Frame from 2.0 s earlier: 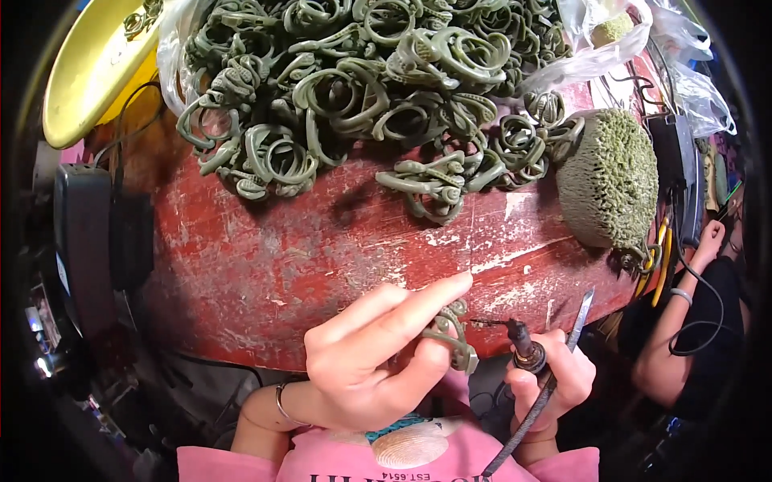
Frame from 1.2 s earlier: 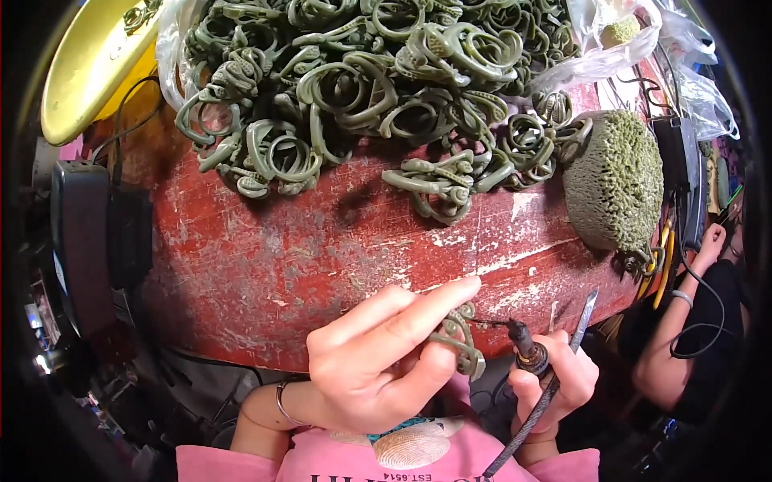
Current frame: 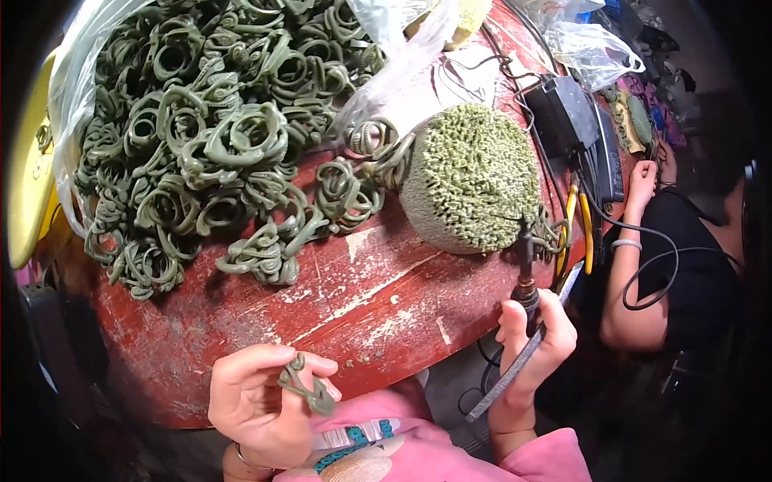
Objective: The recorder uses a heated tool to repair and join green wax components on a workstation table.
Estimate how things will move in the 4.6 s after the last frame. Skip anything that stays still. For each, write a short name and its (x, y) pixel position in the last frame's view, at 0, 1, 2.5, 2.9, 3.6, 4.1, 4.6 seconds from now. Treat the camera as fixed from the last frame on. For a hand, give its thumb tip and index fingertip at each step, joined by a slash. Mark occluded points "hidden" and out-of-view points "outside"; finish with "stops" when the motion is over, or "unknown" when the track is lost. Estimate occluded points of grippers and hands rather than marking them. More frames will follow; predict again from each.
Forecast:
green wax ring model: (305, 384) (337, 375) (340, 378) stops
black soldering iron: (526, 275) (448, 363) (437, 363) (445, 362) (442, 361) (439, 361) (453, 362)
long flat metal carving blade: (531, 345) (482, 390) stops
left hand: (298, 371)/(273, 342) (327, 370)/(311, 347) (314, 374)/(304, 348) (321, 375)/(306, 347) (319, 375)/(307, 349) (321, 376)/(311, 351) (326, 372)/(310, 352)
right hand: (496, 303)/(518, 298) (415, 392)/(444, 356) (407, 392)/(441, 357) (411, 393)/(443, 358) stops

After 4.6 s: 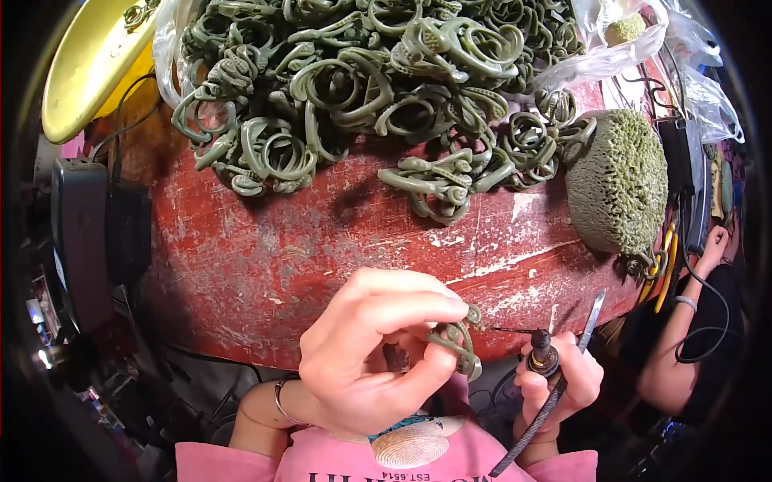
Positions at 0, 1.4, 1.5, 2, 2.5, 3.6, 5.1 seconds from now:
black soldering iron: (542, 353) (549, 355) (550, 353) (636, 295) (627, 308) (527, 362) (531, 365)
long flat metal carving blade: (560, 386) (560, 386) (560, 386) (612, 362) (606, 372) (554, 388) (556, 388)
left hand: (435, 331)/(439, 303) (422, 328)/(440, 300) (422, 329)/(440, 301) (427, 328)/(438, 301) (420, 329)/(439, 303) (420, 334)/(437, 304) (438, 334)/(423, 325)
right hand: (498, 374)/(532, 345) (512, 375)/(533, 348) (516, 374)/(535, 348) (619, 303)/(610, 309) (604, 324)/(598, 319) (486, 376)/(526, 349) (489, 378)/(526, 352)

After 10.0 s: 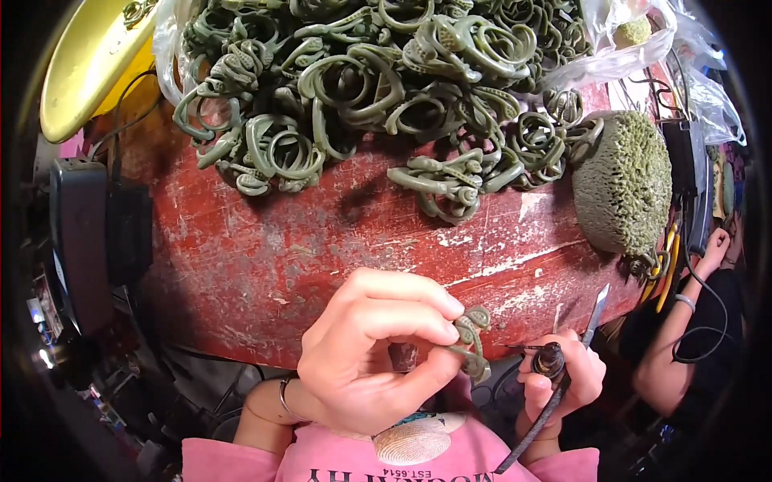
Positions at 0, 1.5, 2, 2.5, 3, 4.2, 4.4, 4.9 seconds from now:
green wax ring model: (473, 343) (460, 343) (456, 341) (457, 342) (460, 341) (422, 341) (419, 340) (456, 336)
black soldering iron: (549, 359) (578, 341) (544, 354) (543, 354) (545, 353) (619, 285) (618, 288) (540, 348)
long flat metal carving blade: (564, 382) (580, 380) (568, 383) (568, 383) (569, 382) (605, 356) (606, 355) (559, 387)
left hand: (449, 339)/(438, 326) (435, 326)/(449, 321) (422, 318)/(449, 316) (433, 333)/(466, 311) (426, 319)/(450, 318) (393, 326)/(432, 311) (391, 320)/(423, 307) (407, 320)/(440, 309)
right hand: (500, 377)/(533, 348) (549, 366)/(564, 334) (504, 369)/(542, 343) (502, 370)/(542, 343) (503, 369)/(543, 343) (587, 306)/(610, 304) (584, 309)/(605, 303) (496, 373)/(534, 339)

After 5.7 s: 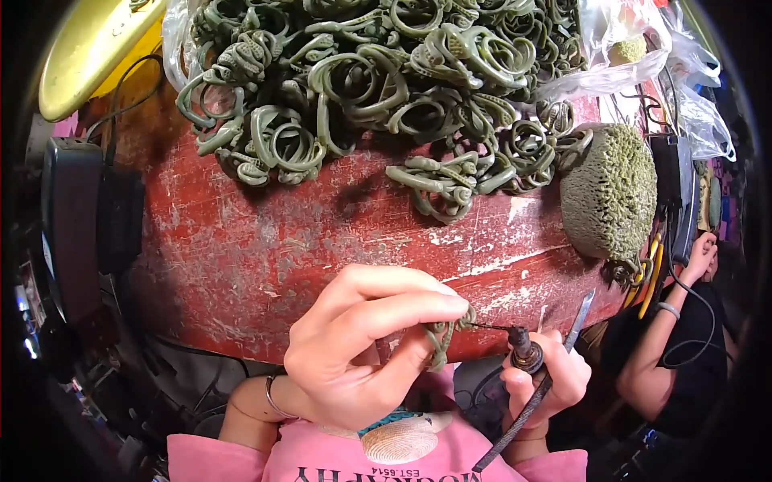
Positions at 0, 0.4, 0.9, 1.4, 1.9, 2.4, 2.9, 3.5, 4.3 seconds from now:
green wax ring model: (444, 334) (457, 331) (430, 321) (406, 311) (383, 301) (446, 320) (442, 329) (448, 335) (447, 335)
black soldering iron: (523, 348) (544, 355) (493, 304) (506, 259) (550, 259) (612, 276) (532, 341) (533, 346) (537, 348)
long flat metal carving blade: (544, 384) (555, 393) (524, 328) (495, 302) (509, 312) (581, 354) (546, 384) stops
left hand: (405, 314)/(436, 310) (429, 309)/(455, 296) (392, 287)/(411, 270) (403, 270)/(424, 241) (389, 285)/(409, 261) (424, 301)/(454, 283) (397, 311)/(439, 298) (419, 318)/(458, 296) (420, 319)/(454, 300)
right hand: (481, 371)/(519, 341) (503, 370)/(532, 345) (483, 327)/(497, 318) (495, 282)/(510, 242) (537, 272)/(550, 266) (590, 291)/(591, 298) (511, 365)/(531, 331) (492, 366)/(531, 334) (494, 364)/(530, 335)

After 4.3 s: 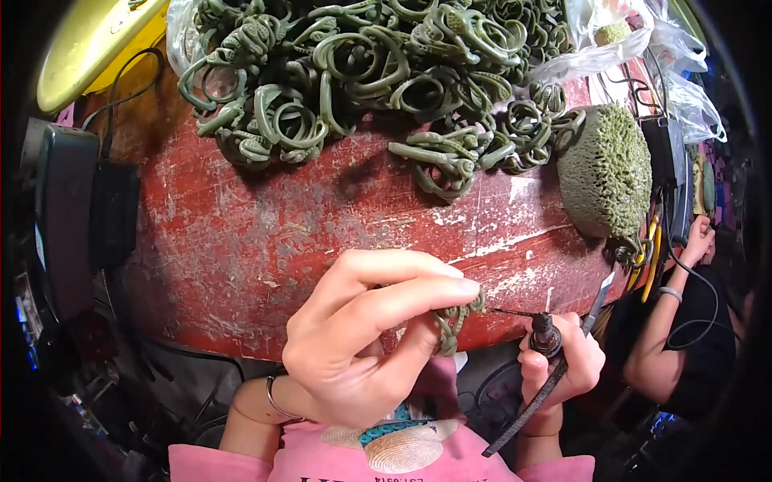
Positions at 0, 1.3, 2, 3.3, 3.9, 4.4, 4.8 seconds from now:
green wax ring model: (454, 322) (463, 321) (464, 320) (463, 317) (475, 320) (500, 336) (498, 345)
black soldering iron: (544, 335) (543, 334) (536, 337) (551, 336) (557, 334) (578, 327) (576, 336)
long flat metal carving blade: (558, 370) (555, 372) (555, 371) (559, 370) (534, 376) (544, 373) (542, 374)
left hand: (424, 309)/(460, 283) (425, 311)/(438, 284) (432, 318)/(443, 303) (437, 316)/(450, 287) (454, 331)/(459, 297) (471, 376)/(460, 333) (488, 401)/(465, 355)
right hand: (501, 354)/(535, 324) (520, 354)/(535, 328) (494, 355)/(529, 328) (518, 354)/(535, 329) (456, 352)/(486, 310) (496, 347)/(503, 316) (492, 350)/(496, 325)

